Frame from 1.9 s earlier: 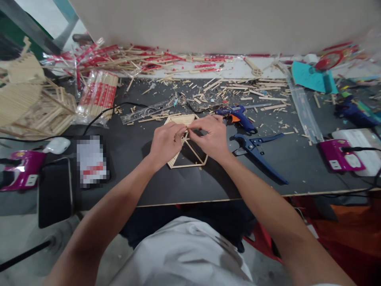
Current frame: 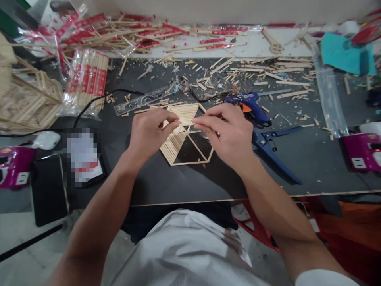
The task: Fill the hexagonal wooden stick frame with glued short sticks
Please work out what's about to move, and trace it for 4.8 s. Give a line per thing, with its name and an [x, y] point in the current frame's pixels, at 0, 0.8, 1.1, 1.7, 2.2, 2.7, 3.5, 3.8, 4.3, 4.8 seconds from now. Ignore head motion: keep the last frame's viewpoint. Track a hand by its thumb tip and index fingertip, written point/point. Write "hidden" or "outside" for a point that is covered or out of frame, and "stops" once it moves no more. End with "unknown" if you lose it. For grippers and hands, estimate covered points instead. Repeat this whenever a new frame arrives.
long thin wooden stick: [198, 125] [196, 120] [197, 120] [201, 118] [200, 122] stops
left hand: [177, 121]/[177, 122] [186, 123]/[186, 123] [187, 125]/[190, 125] [180, 121]/[185, 115] [179, 122]/[183, 120] [176, 123]/[185, 125] [176, 123]/[184, 126] [176, 123]/[184, 126] [185, 123]/[186, 123] [185, 123]/[186, 129]

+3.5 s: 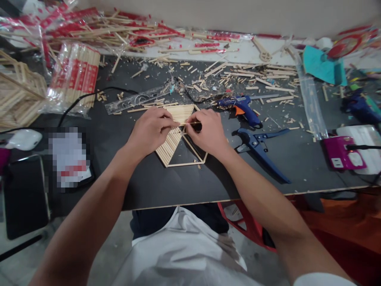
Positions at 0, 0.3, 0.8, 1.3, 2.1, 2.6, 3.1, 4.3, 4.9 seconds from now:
blue cutting pliers: [257, 145] [257, 145] [257, 145] [257, 145] [257, 145] [259, 152] [209, 148] [197, 140] [198, 142]
long thin wooden stick: [194, 123] [194, 123] [195, 122] [196, 123] [201, 119] [207, 116] [211, 110] [204, 111] [210, 116]
left hand: [172, 124]/[179, 127] [172, 124]/[179, 127] [181, 124]/[182, 124] [181, 124]/[181, 130] [180, 124]/[181, 126] [181, 123]/[181, 126] [182, 124]/[182, 126] [185, 131]/[182, 129] [182, 127]/[180, 137]
right hand: [187, 124]/[188, 127] [188, 124]/[189, 126] [188, 122]/[189, 125] [188, 123]/[190, 129] [264, 151]/[273, 126] [267, 167]/[263, 157] [205, 164]/[209, 170] [195, 156]/[197, 158] [194, 160]/[198, 162]

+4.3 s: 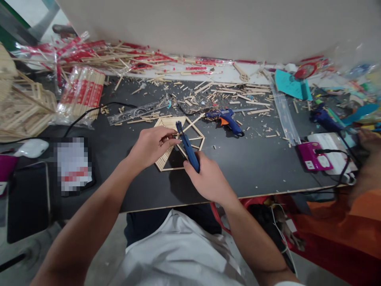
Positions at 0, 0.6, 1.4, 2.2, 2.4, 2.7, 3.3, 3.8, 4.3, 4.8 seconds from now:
blue cutting pliers: [188, 147] [188, 148] [186, 146] [174, 143] [172, 143] [172, 144] [232, 149] [236, 150] stops
short cut wooden stick: hidden hidden hidden [161, 131] [160, 132] [152, 126] [165, 129] [174, 135] stops
left hand: [178, 139]/[176, 137] [175, 136]/[174, 145] [173, 137]/[170, 147] [158, 134]/[154, 145] [157, 135]/[152, 146] [151, 130]/[144, 144] [162, 131]/[164, 131] [173, 137]/[173, 135] [173, 138]/[174, 137] [173, 140]/[170, 133]
right hand: [186, 161]/[189, 163] [186, 164]/[189, 166] [184, 159]/[189, 165] [173, 154]/[180, 165] [173, 154]/[179, 165] [175, 156]/[181, 167] [229, 158]/[242, 149] [216, 148]/[214, 143] [177, 135]/[177, 136] [178, 134]/[177, 137]

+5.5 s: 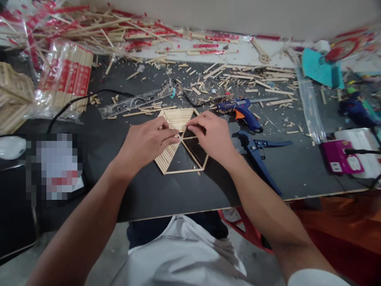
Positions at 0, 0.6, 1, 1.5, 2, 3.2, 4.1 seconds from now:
right hand: [190, 125]/[186, 128] [180, 129]/[180, 131] [188, 127]/[183, 129] [181, 129]/[183, 130] [178, 130]/[184, 130] [182, 130]/[187, 132] [182, 130]/[186, 132]

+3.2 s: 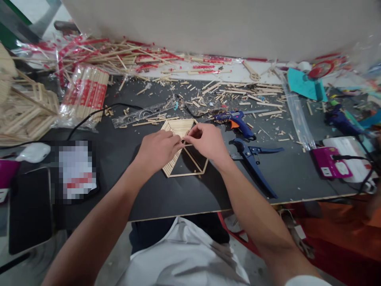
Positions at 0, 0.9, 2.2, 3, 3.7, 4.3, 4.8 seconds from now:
left hand: [181, 145]/[175, 146] [184, 143]/[178, 144] [185, 89]/[190, 84] [184, 93]/[193, 91] [179, 126]/[185, 129] [179, 126]/[180, 129] [179, 126]/[178, 129]
right hand: [184, 138]/[189, 140] [184, 137]/[188, 139] [180, 137]/[186, 140] [201, 116]/[201, 127] [186, 129]/[186, 131] [186, 128]/[189, 129] [184, 130]/[187, 132]

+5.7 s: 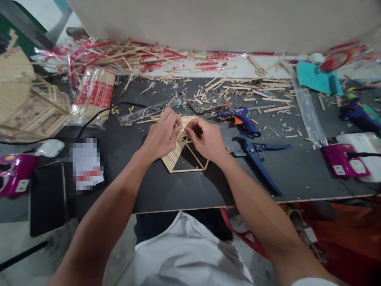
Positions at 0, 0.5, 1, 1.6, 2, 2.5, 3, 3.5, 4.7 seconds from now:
small wooden stick offcut: [183, 129] [185, 127] [184, 137] stops
left hand: [184, 124]/[178, 128] [183, 122]/[180, 125] [177, 128]/[177, 129] [181, 132]/[179, 132] [183, 133]/[180, 133] [186, 135]/[181, 134] [184, 135]/[181, 134] stops
right hand: [184, 129]/[189, 132] [185, 127]/[189, 131] [190, 138]/[189, 140] [192, 138]/[188, 141] [190, 136]/[187, 141] [193, 138]/[192, 138] [192, 137]/[189, 139] stops

